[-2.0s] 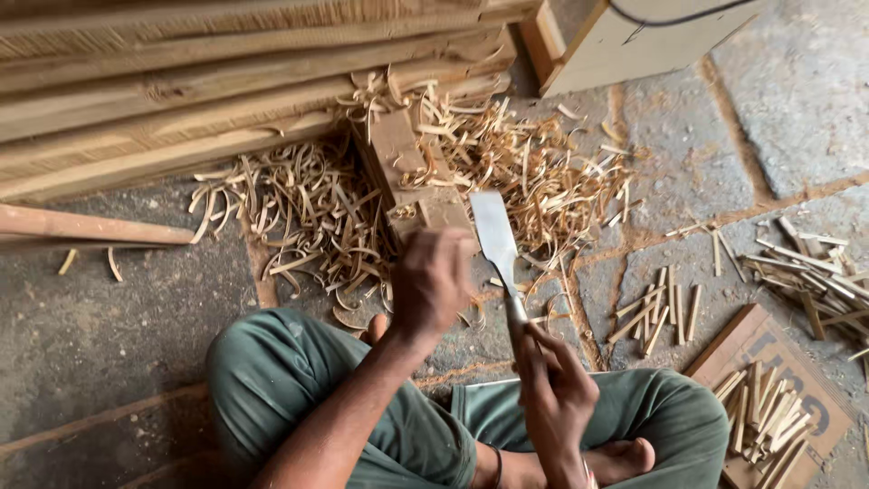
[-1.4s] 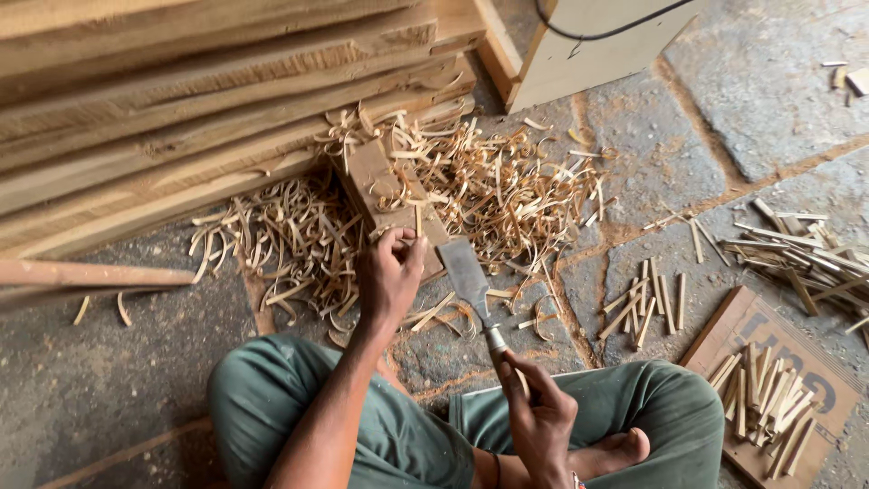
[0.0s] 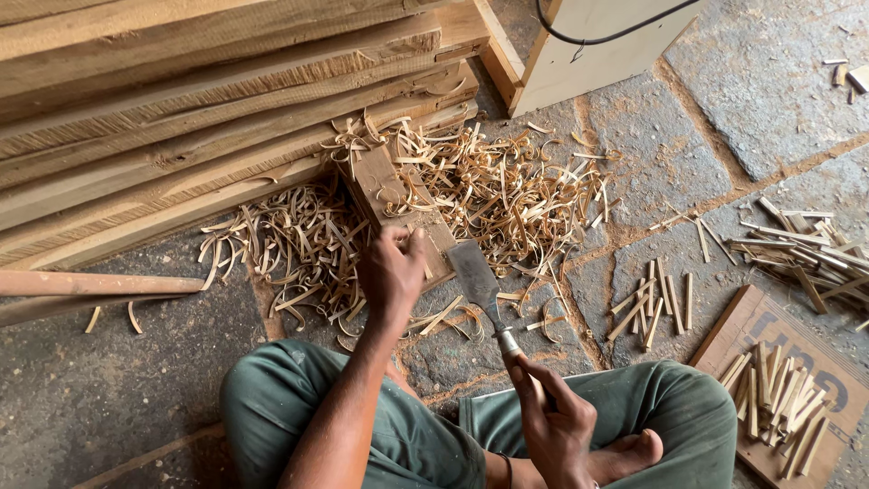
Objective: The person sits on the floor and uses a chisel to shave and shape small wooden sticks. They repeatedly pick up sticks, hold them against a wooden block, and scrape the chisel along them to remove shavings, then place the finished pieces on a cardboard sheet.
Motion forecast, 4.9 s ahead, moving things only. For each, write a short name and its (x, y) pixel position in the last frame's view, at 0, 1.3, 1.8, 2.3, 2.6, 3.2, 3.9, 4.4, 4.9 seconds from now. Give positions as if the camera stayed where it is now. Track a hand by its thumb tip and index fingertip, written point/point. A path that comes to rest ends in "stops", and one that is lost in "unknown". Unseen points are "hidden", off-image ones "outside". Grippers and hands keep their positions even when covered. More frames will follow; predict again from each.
wide chisel with wooden handle: (501, 330) (479, 335) (463, 302) (481, 344) (474, 318) (513, 288) (500, 307) stops
small wooden stick: (422, 254) (423, 243) (423, 243) (423, 243) (423, 243) (414, 232) (507, 361) (618, 377) (598, 287)
left hand: (424, 236)/(418, 245) (539, 351)/(527, 318) (509, 287)/(503, 262) (540, 350)/(526, 331) (518, 310)/(518, 287) (425, 237)/(410, 242) (497, 352)/(504, 344) (615, 379)/(614, 351) (601, 292)/(591, 281)
right hand: (520, 375)/(521, 359) (520, 390)/(520, 370) (486, 339)/(485, 340) (516, 394)/(515, 385) (497, 354)/(499, 359) (519, 323)/(521, 310) (546, 358)/(562, 341) outside (836, 428)/(838, 424)

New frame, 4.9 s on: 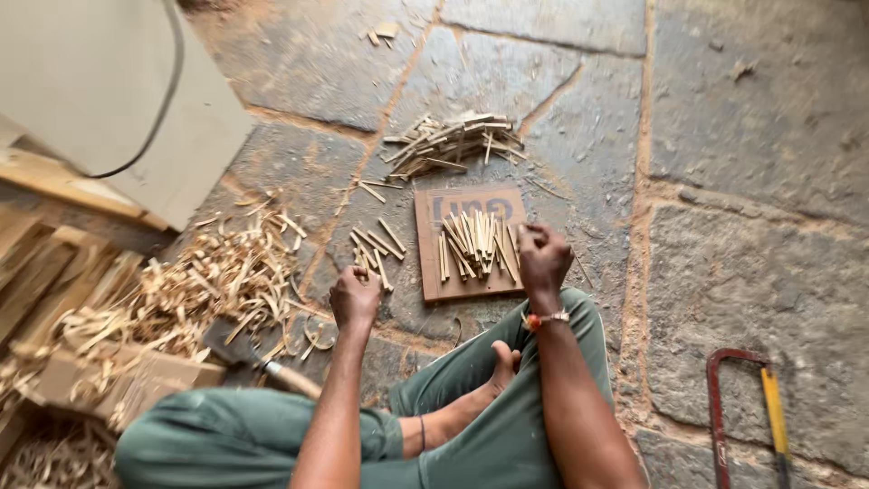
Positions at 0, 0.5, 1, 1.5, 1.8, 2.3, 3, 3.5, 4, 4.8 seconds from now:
small wooden stick: (364, 273) (433, 268) (449, 285) (450, 291) (436, 290) (416, 273) (374, 277) (387, 279) (416, 268) (443, 302)
small wooden stick: hidden (454, 265) (454, 265) (454, 265) (450, 256) (432, 277) (400, 273) (406, 280) (421, 266) (448, 300)
left hand: (372, 273)/(362, 272) (435, 281)/(427, 274) (450, 292)/(441, 281) (448, 294)/(439, 289) (433, 297)/(425, 294) (427, 282)/(423, 267) (381, 276)/(381, 276) (385, 279)/(386, 275) (390, 264)/(397, 252) (445, 304)/(441, 292)
right hand: (525, 224)/(527, 220) (470, 279)/(478, 278) (465, 288)/(470, 291) (463, 289)/(470, 289) (463, 276)/(465, 278) (441, 288)/(433, 282) (439, 302)/(429, 280) (433, 298)/(424, 291) (444, 286)/(436, 281) (446, 306)/(436, 302)

